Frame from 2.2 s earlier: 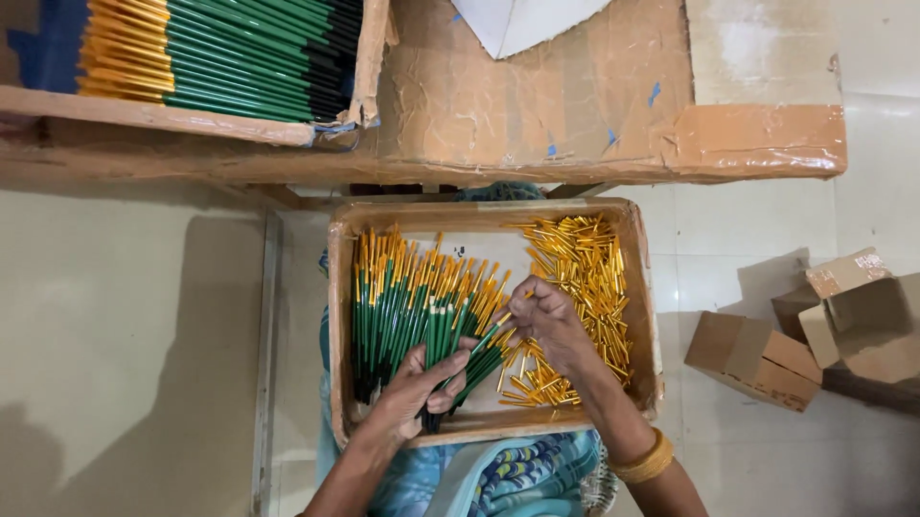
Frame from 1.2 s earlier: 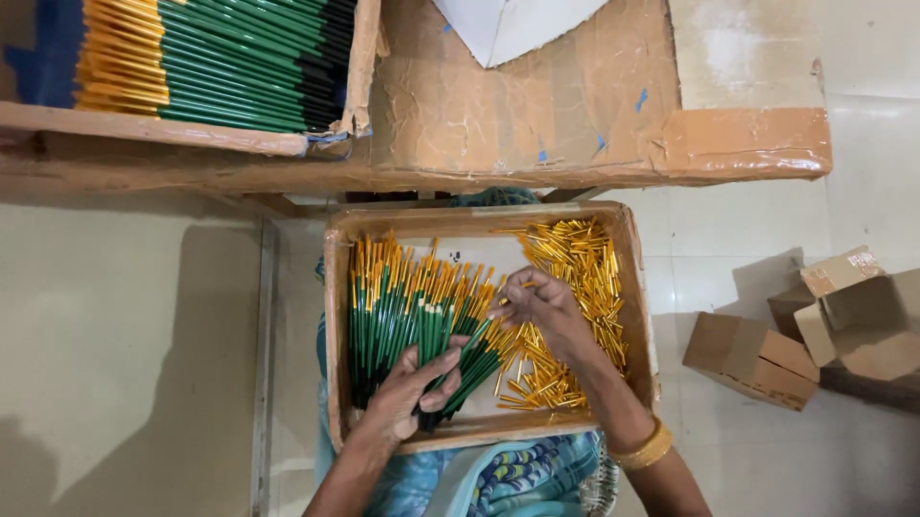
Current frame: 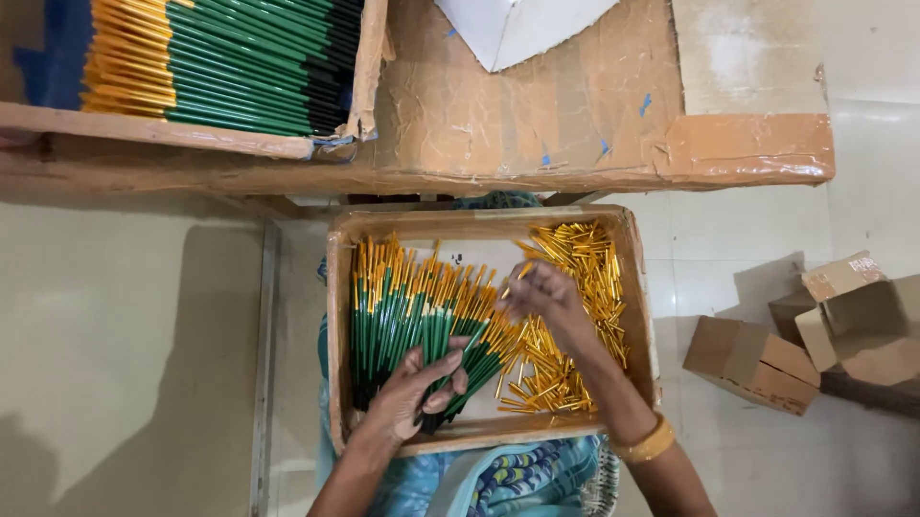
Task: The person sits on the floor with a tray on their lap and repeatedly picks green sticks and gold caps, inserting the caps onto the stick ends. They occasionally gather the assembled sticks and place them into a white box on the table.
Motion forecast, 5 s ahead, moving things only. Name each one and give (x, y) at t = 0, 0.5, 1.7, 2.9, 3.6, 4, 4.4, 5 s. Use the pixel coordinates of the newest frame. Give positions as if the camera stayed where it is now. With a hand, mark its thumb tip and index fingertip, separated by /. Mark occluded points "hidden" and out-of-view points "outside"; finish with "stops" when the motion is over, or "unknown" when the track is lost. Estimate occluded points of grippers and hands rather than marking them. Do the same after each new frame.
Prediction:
small bunch of green sticks: (434, 352) (443, 365) (447, 363) (442, 352) (407, 361) (421, 353) (442, 350) (425, 366)
gold cap: hidden hidden hidden hidden hidden (524, 252) (509, 309) hidden
left hand: (452, 358)/(465, 342) (457, 362)/(456, 345) (462, 365)/(466, 350) (461, 368)/(471, 355) (422, 371)/(428, 359) (437, 366)/(443, 344) (459, 359)/(471, 347) (425, 373)/(431, 368)
right hand: (518, 282)/(514, 280) (496, 309)/(494, 318) (496, 313)/(496, 322) (519, 307)/(516, 312) (541, 260)/(535, 247) (527, 258)/(526, 249) (511, 302)/(509, 303) (538, 263)/(536, 244)

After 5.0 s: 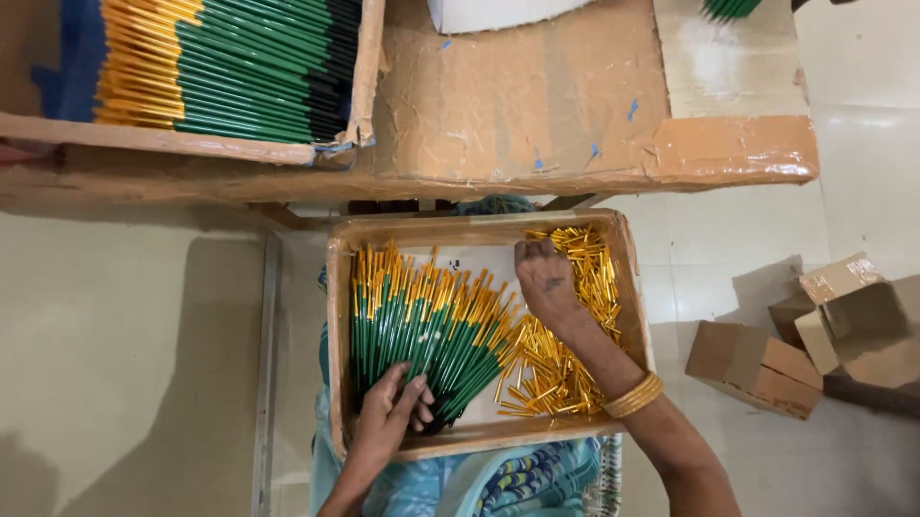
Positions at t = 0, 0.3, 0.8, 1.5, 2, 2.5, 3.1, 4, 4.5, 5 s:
small bunch of green sticks: (418, 368) (426, 355) (437, 365) (422, 371) (445, 365) (402, 370) (446, 357) (474, 357) hidden hidden
gold cap: hidden (512, 269) (503, 323) hidden hidden hidden hidden hidden hidden hidden
left hand: (419, 374)/(425, 369) (442, 369)/(450, 351) (466, 372)/(471, 357) (431, 375)/(436, 353) (461, 368)/(473, 358) (415, 370)/(421, 356) (459, 361)/(463, 345) (484, 363)/(474, 371) (448, 325)/(442, 308) outside
right hand: (529, 264)/(526, 246) (514, 276)/(513, 274) (501, 314)/(501, 318) (534, 267)/(529, 261) (512, 312)/(510, 315) (520, 285)/(519, 277) (542, 277)/(542, 267) (516, 319)/(515, 319) outside outside

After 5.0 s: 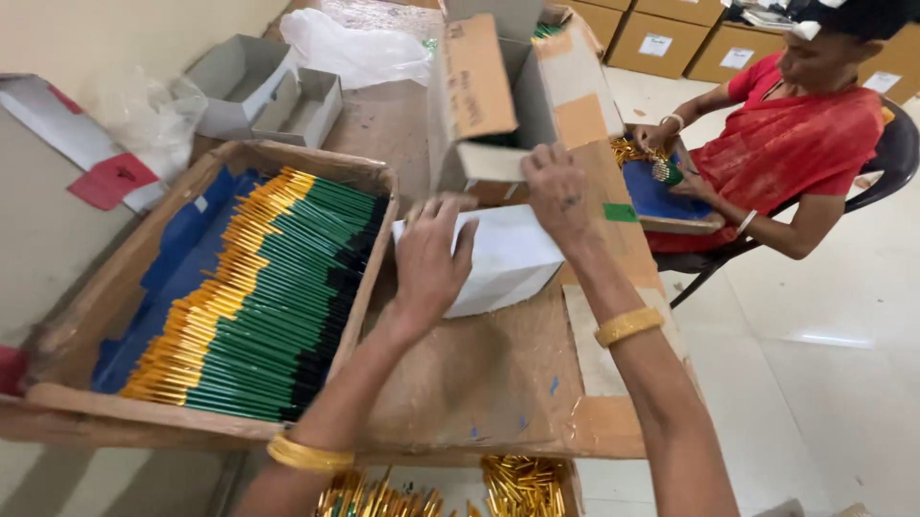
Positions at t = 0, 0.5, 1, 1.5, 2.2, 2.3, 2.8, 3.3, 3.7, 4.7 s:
large bundle of green sticks: hidden (491, 143) (491, 143) (491, 143) (481, 156) (477, 154) (474, 153) (472, 136) (497, 85) (470, 322)
open cardboard box with taped flaps: (515, 115) (515, 98) (500, 114) (485, 104) (473, 110) (476, 106) (464, 111) (470, 116) (467, 118) (414, 211)
left hand: (477, 224)/(475, 208) (486, 179)/(476, 126) (447, 162)/(360, 99) (426, 168)/(404, 106) (422, 173)/(413, 112) (424, 172)/(416, 113) (422, 175)/(412, 115) (425, 177)/(415, 121) (425, 166)/(425, 143) (507, 332)/(484, 293)
right hand: (537, 175)/(532, 167) (517, 211)/(510, 197) (508, 219)/(502, 202) (491, 173)/(496, 121) (488, 174)/(471, 140) (485, 175)/(467, 142) (480, 184)/(454, 137) (485, 152)/(457, 99) (484, 104)/(512, 51) (468, 333)/(516, 287)

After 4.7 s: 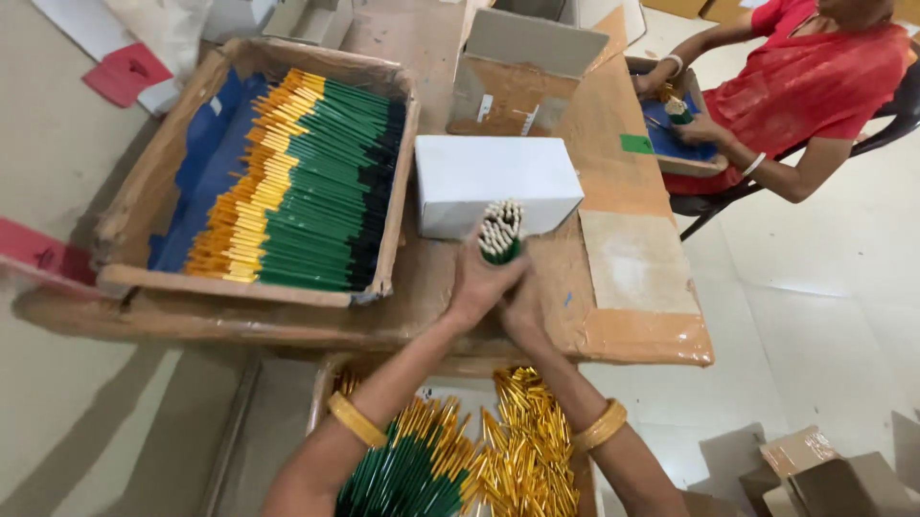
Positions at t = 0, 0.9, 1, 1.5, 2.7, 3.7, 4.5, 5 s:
large bundle of green sticks: (500, 244) (489, 365) (465, 448) (433, 505) hidden (419, 501) (425, 511) (429, 512)
left hand: (538, 254)/(515, 216) (515, 394)/(510, 357) (491, 497)/(502, 441) (453, 510)/(452, 496) unknown
right hand: (497, 256)/(549, 210) (485, 415)/(477, 376) (476, 511)/(453, 464) outside (489, 458)/(480, 452) (482, 478)/(478, 480) (455, 493)/(471, 508) (460, 502)/(457, 495)

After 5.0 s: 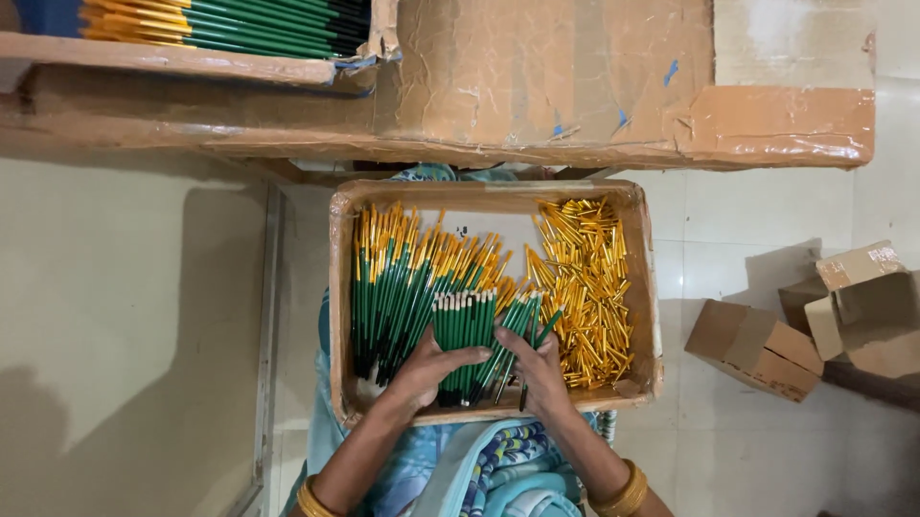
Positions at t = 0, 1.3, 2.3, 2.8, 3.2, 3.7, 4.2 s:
large bundle of green sticks: (467, 345) (486, 353) (478, 354) (459, 351) (486, 356) (478, 351) (466, 351)
left hand: (487, 358)/(486, 326) (488, 360)/(486, 336) (481, 355)/(482, 344) (479, 349)/(481, 341) (486, 361)/(483, 344) (476, 348)/(481, 339) (478, 347)/(489, 326)
right hand: (500, 337)/(496, 330) (493, 342)/(494, 337) (517, 337)/(509, 336) (502, 386)/(495, 376) (491, 343)/(497, 342) (515, 364)/(516, 352) (495, 374)/(502, 360)

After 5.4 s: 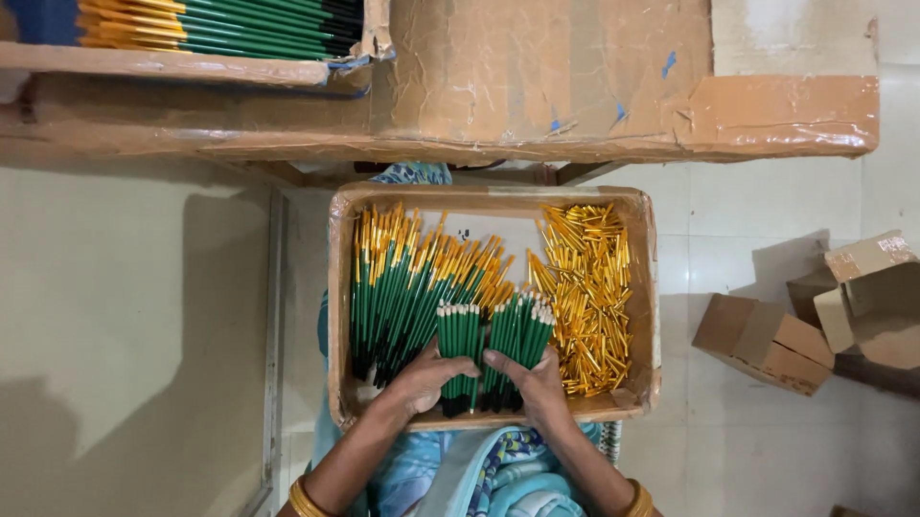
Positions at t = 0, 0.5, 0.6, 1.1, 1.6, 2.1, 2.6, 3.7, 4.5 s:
large bundle of green sticks: (486, 352) (467, 363) (466, 364) (488, 354) (487, 351) (488, 346) (467, 356) (553, 271) (654, 69)
left hand: (474, 369)/(483, 332) (471, 369)/(481, 331) (468, 371)/(478, 332) (474, 377)/(483, 340) (478, 370)/(480, 335) (482, 353)/(481, 331) (474, 350)/(493, 316) (548, 290)/(532, 237) (731, 110)/outside
right hand: (488, 359)/(491, 340) (491, 399)/(477, 354) (494, 395)/(479, 356) (495, 355)/(495, 342) (486, 361)/(489, 343) (488, 364)/(489, 341) (490, 375)/(497, 338) (520, 302)/(524, 266) (592, 153)/(589, 80)

